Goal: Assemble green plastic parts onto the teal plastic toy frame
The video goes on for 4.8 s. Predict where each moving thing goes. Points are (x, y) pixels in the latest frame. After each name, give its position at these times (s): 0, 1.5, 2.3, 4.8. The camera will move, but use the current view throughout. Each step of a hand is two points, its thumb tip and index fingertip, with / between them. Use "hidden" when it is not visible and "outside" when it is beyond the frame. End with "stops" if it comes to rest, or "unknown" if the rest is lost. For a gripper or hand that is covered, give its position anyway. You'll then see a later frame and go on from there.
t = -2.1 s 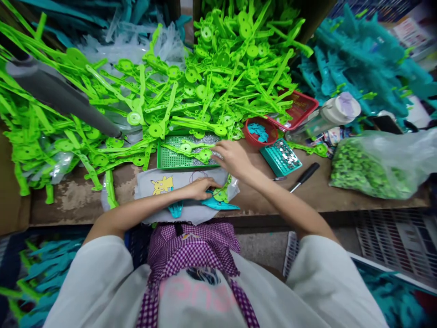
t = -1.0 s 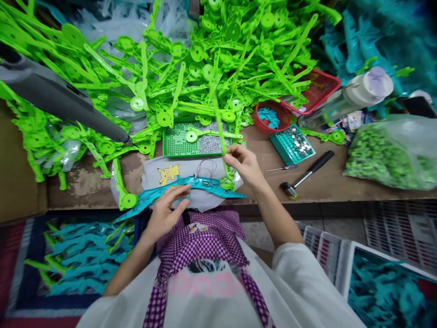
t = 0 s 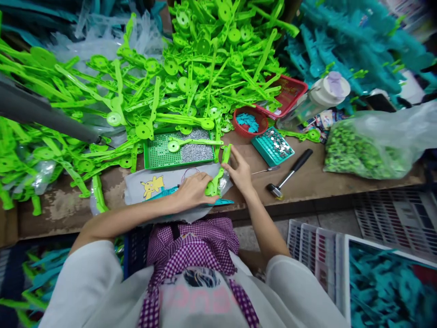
gray corded electric screwdriver: (34, 111) (34, 111) (34, 111) (164, 120)
left hand: (218, 197)/(213, 183) (219, 190)/(216, 183) (215, 185)/(214, 187) (214, 186)/(214, 187)
right hand: (223, 161)/(231, 143) (224, 157)/(223, 148) (226, 158)/(222, 148) (165, 138)/(159, 134)

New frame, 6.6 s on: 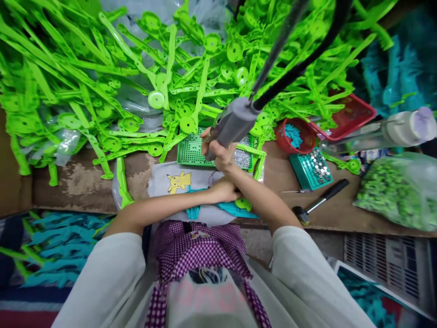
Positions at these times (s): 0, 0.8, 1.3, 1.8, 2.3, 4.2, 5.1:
green angled plastic arm with round hub: (255, 182) (253, 185) (259, 192) (262, 194) (263, 194) (254, 193) (259, 199)
gray corded electric screwdriver: (231, 128) (249, 125) (385, 212) (384, 208) (370, 201) (376, 244) (330, 242)
right hand: (207, 144)/(198, 138) (229, 138)/(217, 131) (321, 191)/(296, 162) (322, 191)/(293, 171) (311, 183)/(287, 171) (311, 204)/(266, 172) (280, 223)/(265, 204)

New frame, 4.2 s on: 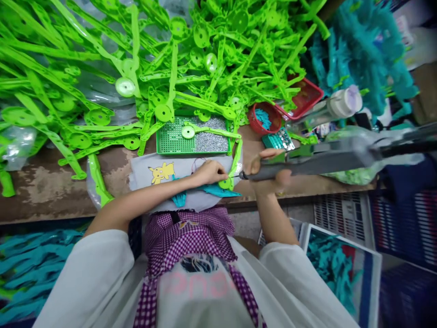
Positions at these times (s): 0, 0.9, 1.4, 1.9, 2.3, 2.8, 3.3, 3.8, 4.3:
green angled plastic arm with round hub: (234, 169) (240, 174) (242, 179) (244, 185) stops
gray corded electric screwdriver: (311, 162) (291, 188) (269, 157) (232, 100) hidden hidden hidden hidden hidden
right hand: (276, 161)/(241, 146) (257, 189)/(244, 178) (233, 168)/(240, 162) (219, 136)/(222, 117) (196, 198)/(196, 195) (195, 183)/(197, 175) (200, 181)/(190, 179) (195, 184)/(189, 184) (202, 195)/(198, 193)

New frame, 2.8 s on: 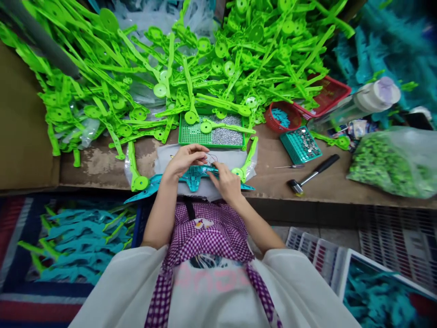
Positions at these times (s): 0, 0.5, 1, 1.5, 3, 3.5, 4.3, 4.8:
left hand: (207, 154)/(208, 151) (192, 178)/(199, 173) (198, 183)/(196, 182) (196, 171)/(201, 172) (197, 184)/(203, 185) (201, 165)/(202, 165) (202, 154)/(201, 157) (193, 181)/(196, 182)
right hand: (209, 169)/(211, 164) (214, 168)/(205, 166) (208, 168)/(203, 168) (213, 178)/(210, 177) (193, 167)/(192, 170) (207, 152)/(205, 154) (193, 171)/(193, 171) (194, 163)/(194, 165)

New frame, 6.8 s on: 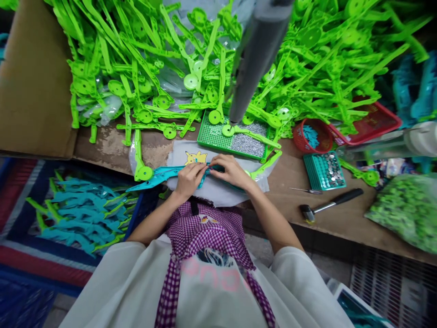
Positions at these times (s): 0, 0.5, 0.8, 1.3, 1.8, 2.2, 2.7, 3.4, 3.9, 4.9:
left hand: (206, 168)/(207, 166) (205, 171)/(208, 168) (207, 173)/(209, 169) (205, 172)/(207, 169) (204, 167)/(206, 164) (205, 166)/(207, 166) (204, 166)/(205, 166) (198, 168)/(205, 168) (210, 173)/(219, 171) (206, 166)/(212, 165)
right hand: (210, 171)/(208, 168) (211, 166)/(209, 167) (211, 166)/(210, 168) (210, 165)/(206, 166) (210, 164)/(207, 163) (212, 170)/(208, 162) (216, 170)/(211, 166) (221, 170)/(218, 170) (227, 166)/(221, 164) (224, 170)/(226, 173)

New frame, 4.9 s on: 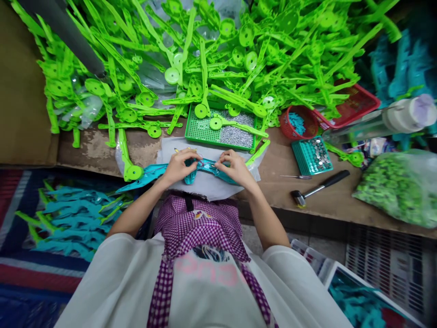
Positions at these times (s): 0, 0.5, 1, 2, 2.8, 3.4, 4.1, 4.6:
left hand: (196, 162)/(201, 160) (194, 162)/(189, 151) (194, 169)/(195, 163) (197, 167)/(198, 168) (197, 165)/(194, 153) (197, 165)/(196, 155) (199, 166)/(194, 155) (199, 164)/(204, 159)
right hand: (215, 164)/(216, 167) (197, 164)/(195, 161) (198, 160)/(198, 162) (201, 162)/(198, 164) (197, 159)/(197, 162) (198, 160)/(194, 162) (198, 159)/(201, 161) (213, 164)/(214, 161)

